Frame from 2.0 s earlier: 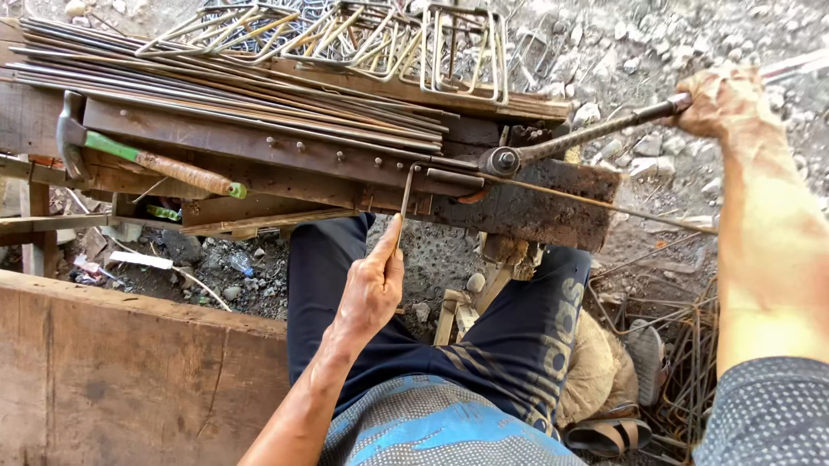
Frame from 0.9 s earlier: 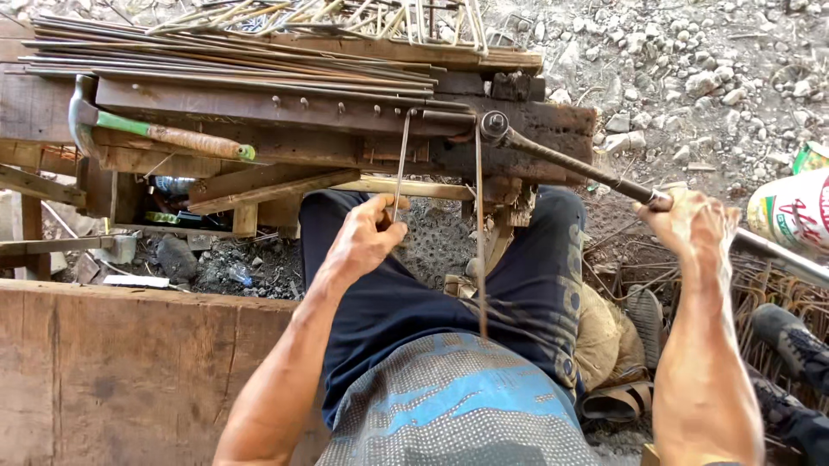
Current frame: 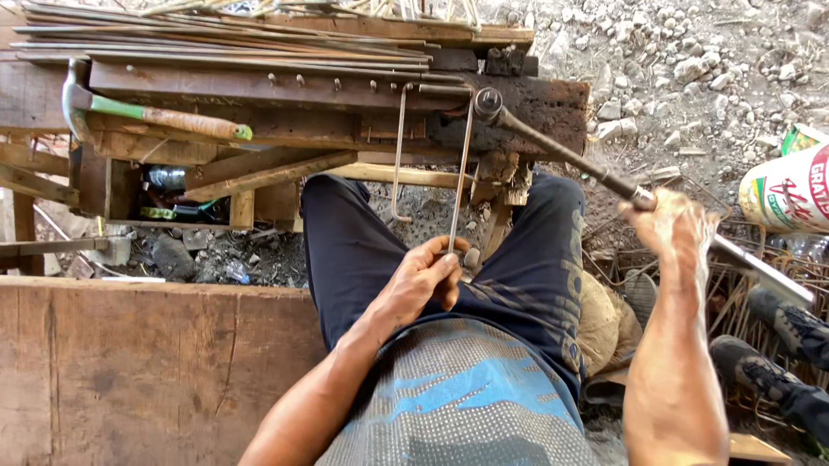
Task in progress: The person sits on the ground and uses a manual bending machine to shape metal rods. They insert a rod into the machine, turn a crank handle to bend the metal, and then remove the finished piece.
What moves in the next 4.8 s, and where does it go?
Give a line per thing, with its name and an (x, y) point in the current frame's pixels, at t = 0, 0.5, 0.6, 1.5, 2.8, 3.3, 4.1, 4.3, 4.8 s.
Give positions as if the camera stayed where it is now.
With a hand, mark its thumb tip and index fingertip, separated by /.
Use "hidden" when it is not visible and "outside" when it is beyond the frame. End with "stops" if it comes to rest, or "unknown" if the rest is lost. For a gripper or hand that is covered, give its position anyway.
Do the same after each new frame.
long metal bending lever: (641, 198) (639, 207) (639, 200) outside stops
bent steel rod: (456, 88) (455, 87) (455, 87) (449, 82) (447, 84) (450, 87) (449, 64) (421, 61) (412, 99)
left hand: (455, 256)/(466, 252) (448, 256)/(459, 250) (452, 259)/(462, 251) (411, 185)/(406, 161) outside outside outside outside/(403, 15) (354, 109)/(389, 101)
right hand: (621, 200)/(643, 219) (614, 213)/(638, 227) (619, 207)/(639, 223) (550, 181)/(564, 131) outside unknown

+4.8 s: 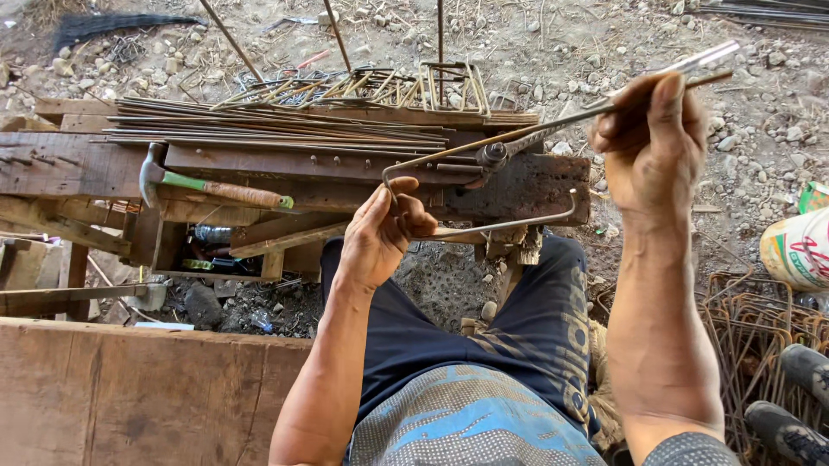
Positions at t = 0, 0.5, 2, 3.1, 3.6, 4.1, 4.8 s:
long metal bending lever: (615, 101) (615, 101) (599, 89) (617, 105) (654, 187) (649, 261) (650, 255)
bent steel rod: (434, 181) (441, 196) (409, 190) (412, 183) (418, 190) stops
left hand: (386, 192)/(415, 185) (394, 220)/(385, 188) (372, 197)/(359, 168) (470, 223)/(470, 222) (470, 225)/(470, 226) stops
right hand: (669, 87)/(627, 103) (629, 161)/(593, 163) (612, 121)/(588, 95) (609, 131)/(625, 119) (630, 196)/(665, 201) (623, 260)/(649, 271) (624, 257)/(644, 259)

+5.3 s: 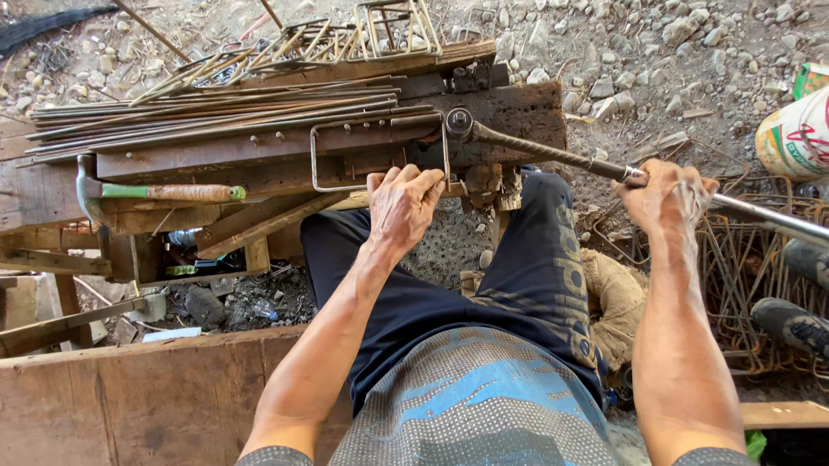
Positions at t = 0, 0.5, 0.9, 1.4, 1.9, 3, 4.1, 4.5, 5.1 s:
long metal bending lever: (635, 177) (634, 178) (635, 177) (637, 166) (638, 142) (630, 96) (586, 24) (619, 61) (622, 201)
bent steel rod: (380, 151) (378, 149) (380, 150) (380, 147) (361, 101) (410, 181) stops
left hand: (443, 184)/(443, 178) (440, 184)/(439, 166) (357, 196)/(340, 156) (344, 187)/(335, 183) (301, 103)/(305, 107) (454, 248)/(439, 204) (460, 243)/(448, 199) (458, 237)/(445, 197) (451, 236)/(443, 192)
right hand: (610, 182)/(636, 185) (612, 183)/(635, 186) (616, 179)/(635, 184) (615, 173)/(636, 169) (624, 147)/(639, 145) (613, 100)/(641, 114) (575, 47)/(590, 31) (599, 73)/(634, 72) (592, 202)/(634, 224)

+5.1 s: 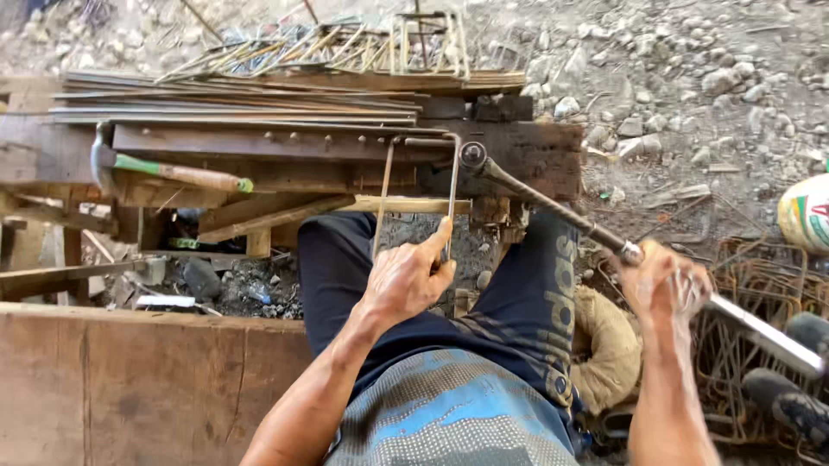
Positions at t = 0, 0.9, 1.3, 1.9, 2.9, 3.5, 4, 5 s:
long metal bending lever: (630, 252) (619, 274) (619, 268) (651, 199) (610, 42) stops
bent steel rod: (417, 201) (418, 201) (417, 199) (423, 109) (429, 240) (265, 170) (112, 44) hidden
left hand: (449, 263)/(448, 217) (455, 254)/(454, 215) (456, 252)/(450, 208) (484, 114)/(450, 116) (352, 281)/(363, 269) (246, 247)/(253, 242) (89, 100)/(102, 96) (244, 100)/(243, 82)
right hand: (599, 247)/(638, 277) (591, 268)/(622, 297) (593, 265)/(626, 293) (641, 199)/(653, 214) (480, 147)/(474, 173) (542, 175)/(527, 176) (569, 215)/(560, 213) (549, 234)/(546, 234)

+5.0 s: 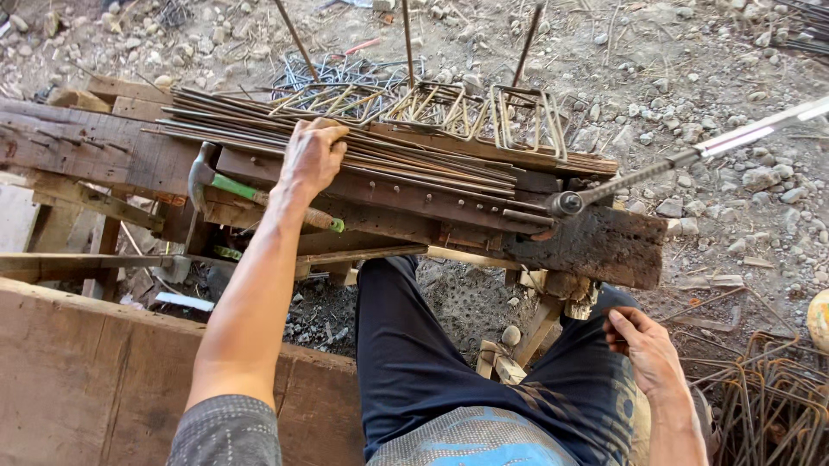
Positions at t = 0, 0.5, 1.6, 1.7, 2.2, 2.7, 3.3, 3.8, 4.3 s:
straight steel rod: hidden hidden (558, 248) (566, 241) (592, 225) (587, 219) (595, 228) (605, 231) (609, 227)
left hand: (346, 146)/(347, 128) (357, 142)/(355, 135) (444, 223)/(428, 216) (448, 218)/(434, 212) (435, 201)/(433, 198) (437, 197)/(433, 196) (450, 216)/(449, 196) (448, 219)/(447, 197) (449, 224)/(452, 195)
right hand: (612, 317)/(608, 316) (619, 337)/(612, 336) (654, 276)/(667, 277) (657, 265)/(670, 265) (670, 236)/(682, 241) (672, 231)/(679, 243) (686, 245)/(688, 249) (680, 251)/(689, 252) (694, 247)/(697, 249)

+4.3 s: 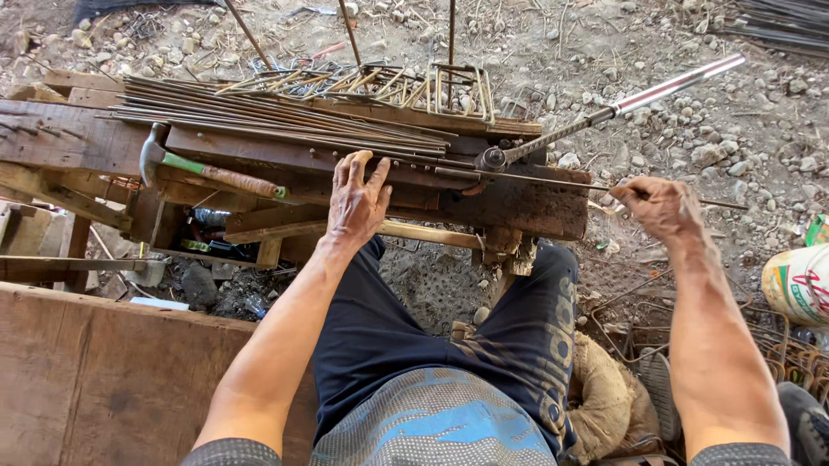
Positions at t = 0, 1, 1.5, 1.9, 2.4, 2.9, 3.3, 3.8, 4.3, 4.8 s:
straight steel rod: (534, 180) (551, 183) (588, 168) (581, 173) (558, 187) (493, 232) (424, 176) (411, 165) (423, 169) (444, 171)
left hand: (387, 186)/(387, 158) (388, 190)/(393, 158) (379, 181)/(364, 143) (538, 297)/(550, 300) (530, 283)/(533, 270) (351, 321)/(371, 313) (280, 189)/(285, 184) (271, 148)/(274, 146) (278, 149)/(278, 148) (289, 148)/(285, 146)
right hand: (613, 195)/(619, 199) (650, 205)/(652, 204) (670, 188)/(676, 191) (567, 220)/(561, 229) (562, 198)/(536, 201) (626, 149)/(633, 135) (556, 173)/(566, 181) (529, 178)/(537, 187) (525, 183)/(537, 195) (537, 182)/(550, 193)

